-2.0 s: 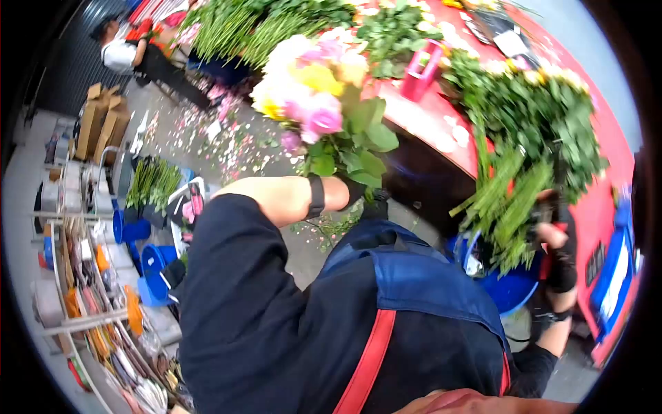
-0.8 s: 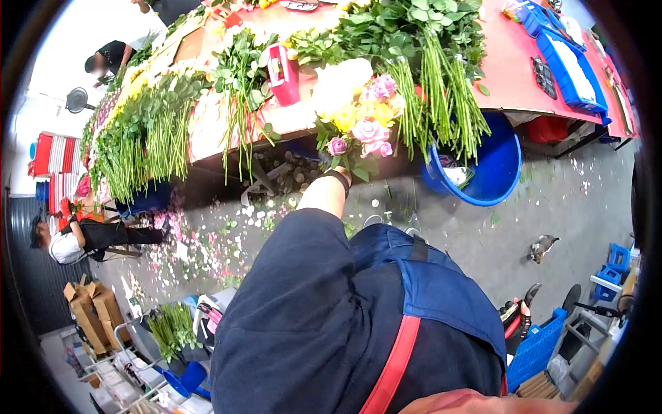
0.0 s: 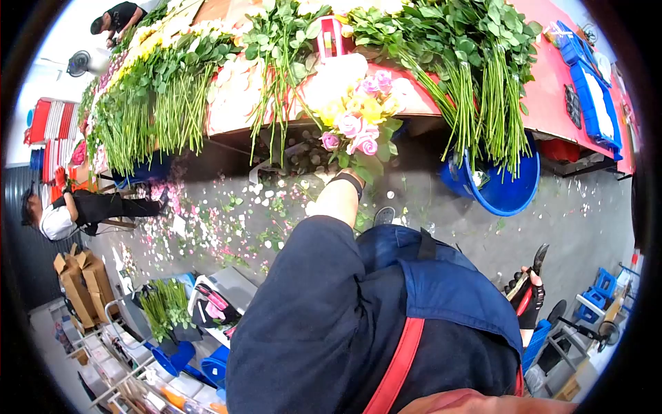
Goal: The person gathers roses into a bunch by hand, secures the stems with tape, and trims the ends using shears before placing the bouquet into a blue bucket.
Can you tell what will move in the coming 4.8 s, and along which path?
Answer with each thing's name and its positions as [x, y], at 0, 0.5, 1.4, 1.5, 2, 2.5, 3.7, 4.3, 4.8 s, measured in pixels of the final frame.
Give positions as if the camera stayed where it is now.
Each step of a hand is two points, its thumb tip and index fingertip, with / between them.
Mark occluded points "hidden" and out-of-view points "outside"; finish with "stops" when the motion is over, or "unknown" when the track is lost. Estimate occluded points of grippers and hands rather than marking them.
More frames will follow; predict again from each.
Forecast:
red-handled pruning shears: [531, 279] [528, 254] [503, 287] [499, 291] [502, 285] [526, 266] [510, 261] [505, 253] [524, 245]
small bunch of mixed roses: [357, 126] [318, 149] [339, 232] [343, 234] [356, 236] [397, 304] [348, 293] [349, 276] [421, 253]
left hand: [357, 181]/[361, 176] [349, 185]/[345, 185] [365, 241]/[360, 230] [369, 244]/[364, 233] [381, 239]/[373, 229] [406, 288]/[400, 288] [367, 281]/[362, 280] [380, 263]/[371, 253] [456, 242]/[450, 234]
right hand: [535, 273]/[527, 268] [532, 251]/[522, 247] [506, 283]/[496, 284] [502, 287]/[493, 287] [505, 283]/[495, 284] [528, 263]/[521, 266] [510, 254]/[505, 256] [502, 251]/[499, 254] [523, 248]/[516, 246]

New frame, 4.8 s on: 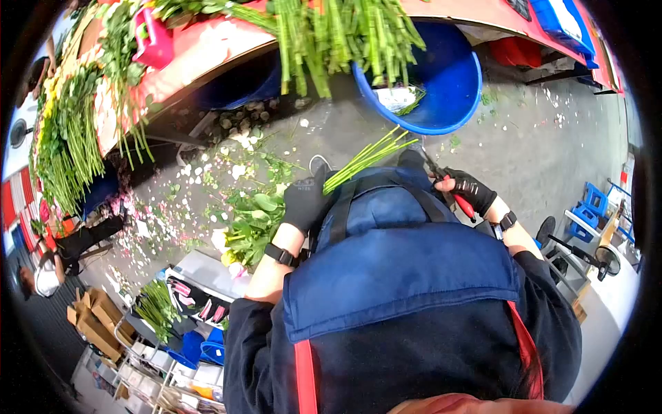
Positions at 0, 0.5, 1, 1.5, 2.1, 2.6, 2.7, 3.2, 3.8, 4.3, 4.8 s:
red-handled pruning shears: [443, 178] [506, 127] [489, 112] [486, 105] [485, 108] [486, 103] [486, 101] [494, 94] [557, 68] [551, 90] [546, 105]
small bunch of mixed roses: [284, 212] [388, 160] [395, 162] [380, 163] [387, 170] [387, 162] [385, 164] [390, 144] outside outside outside
left hand: [332, 189]/[324, 179] [434, 132]/[427, 128] [436, 129]/[433, 124] [424, 129]/[413, 120] [429, 136]/[416, 128] [426, 134]/[419, 124] [424, 137]/[419, 127] [469, 121]/[463, 117] [582, 82]/[561, 62] [531, 49]/[523, 42] [534, 36]/[529, 35]
right hand: [439, 185]/[432, 180] [506, 131]/[501, 135] [494, 122]/[478, 111] [490, 114]/[478, 109] [489, 118]/[483, 114] [489, 113]/[481, 107] [489, 112]/[484, 107] [502, 118]/[492, 92] [555, 84]/[547, 64] [547, 97]/[542, 84] [542, 112]/[542, 98]

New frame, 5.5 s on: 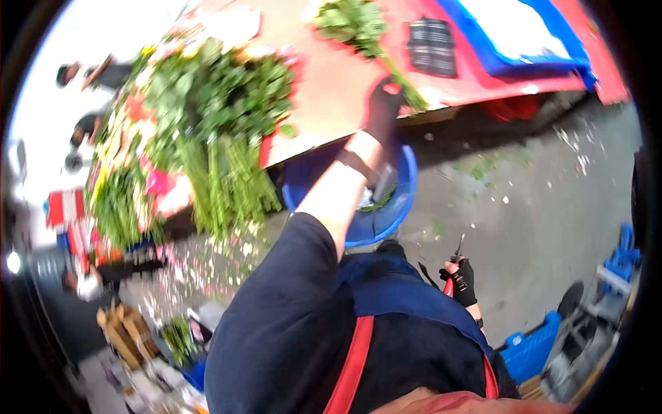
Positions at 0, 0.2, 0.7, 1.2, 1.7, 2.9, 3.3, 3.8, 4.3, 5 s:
red-handled pruning shears: [455, 264] [436, 245] [341, 211] [215, 119] [202, 135] [267, 258] [364, 236] [358, 271] [278, 282] [210, 278]
thick bunch of mixed roses: [184, 119] [184, 119] [184, 119] [182, 129] [152, 144] [184, 255] [177, 241] [216, 295] [192, 288] [170, 250]
left hand: [406, 89]/[396, 80] [352, 148]/[347, 138] [188, 143]/[181, 146] [186, 146]/[192, 140] [164, 180]/[169, 168] [227, 271]/[221, 256] [193, 218]/[194, 206] [225, 280]/[227, 276] [196, 275]/[199, 275] [170, 243]/[174, 242]
right hand: [448, 264]/[452, 260] [437, 244]/[426, 242] [339, 224]/[338, 212] [204, 138]/[218, 126] [195, 147]/[201, 124] [266, 279]/[242, 250] [364, 273]/[357, 249] [360, 283]/[367, 274] [277, 281]/[283, 283] [208, 284]/[215, 282]

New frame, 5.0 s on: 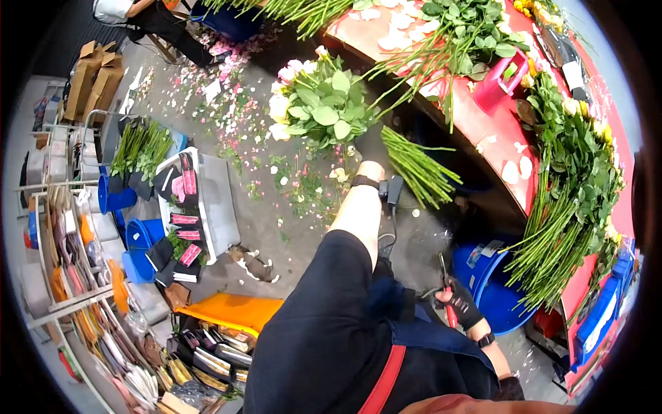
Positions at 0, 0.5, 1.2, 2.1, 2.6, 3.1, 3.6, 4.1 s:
red-handled pruning shears: [447, 290] [441, 219] [440, 218] [490, 329] [504, 354] [515, 339] [507, 331] [511, 329]
thick bunch of mixed roses: [350, 119] [369, 105] [371, 125] [449, 270] [474, 293] [475, 297] [473, 296] [466, 301]
left hand: [377, 122]/[379, 127] [401, 109]/[402, 110] [401, 137]/[401, 136] [466, 281]/[466, 274] [489, 292]/[487, 289] [490, 292]/[488, 291] [485, 301]/[482, 296] [479, 305]/[474, 300]
right hand: [440, 295]/[437, 293] [435, 215]/[433, 218] [434, 211]/[433, 210] [487, 330]/[485, 328] [505, 355]/[500, 354] [514, 342]/[510, 337] [503, 337]/[503, 335] [506, 335]/[507, 329]

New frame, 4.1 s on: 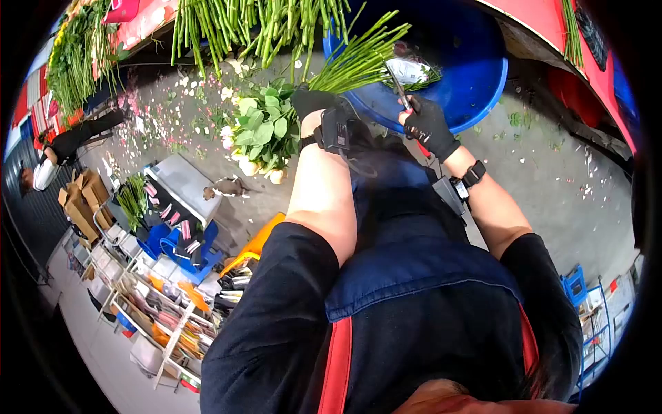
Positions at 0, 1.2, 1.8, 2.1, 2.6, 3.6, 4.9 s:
red-handled pruning shears: [405, 103] [398, 137] [408, 156] [413, 174] [373, 141] [351, 146] [583, 73]
thick bunch of mixed roses: [290, 112] [294, 132] [298, 153] [293, 160] [284, 150] [253, 136] [136, 190]
left hand: [325, 104]/[320, 101] [330, 126]/[326, 121] [327, 142]/[324, 142] [320, 142]/[324, 147] [315, 138]/[312, 139] [285, 122]/[288, 116] [197, 194]/[194, 156]
right hand: [399, 119]/[401, 107] [393, 152]/[392, 114] [402, 166]/[404, 158] [410, 178]/[406, 173] [371, 151]/[372, 133] [345, 148]/[349, 137] [561, 92]/[575, 74]

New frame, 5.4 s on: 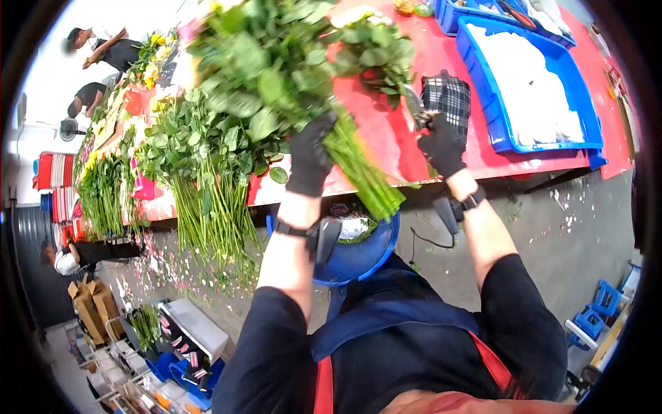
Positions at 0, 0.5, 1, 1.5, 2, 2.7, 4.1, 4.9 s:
red-handled pruning shears: [417, 112] [451, 129] [417, 231] [313, 254] [314, 168] stops
thick bunch of mixed roses: [290, 88] [379, 78] stops
large bunch of pastel roses: hidden [186, 161] [186, 161] [186, 161] [188, 158] [202, 153] [331, 250] [231, 267]
left hand: [326, 120]/[335, 109] [383, 93]/[390, 94] [343, 159]/[343, 155] [185, 193]/[187, 189] [176, 182]/[177, 178] [184, 180]/[190, 172] [313, 306]/[306, 287] [256, 314]/[247, 297]
right hand: [419, 135]/[425, 119] [442, 144]/[459, 124] [411, 237]/[403, 224] [292, 258]/[298, 245] [300, 182]/[314, 162] [179, 171]/[197, 169] [341, 306]/[338, 294] [259, 354]/[248, 336]

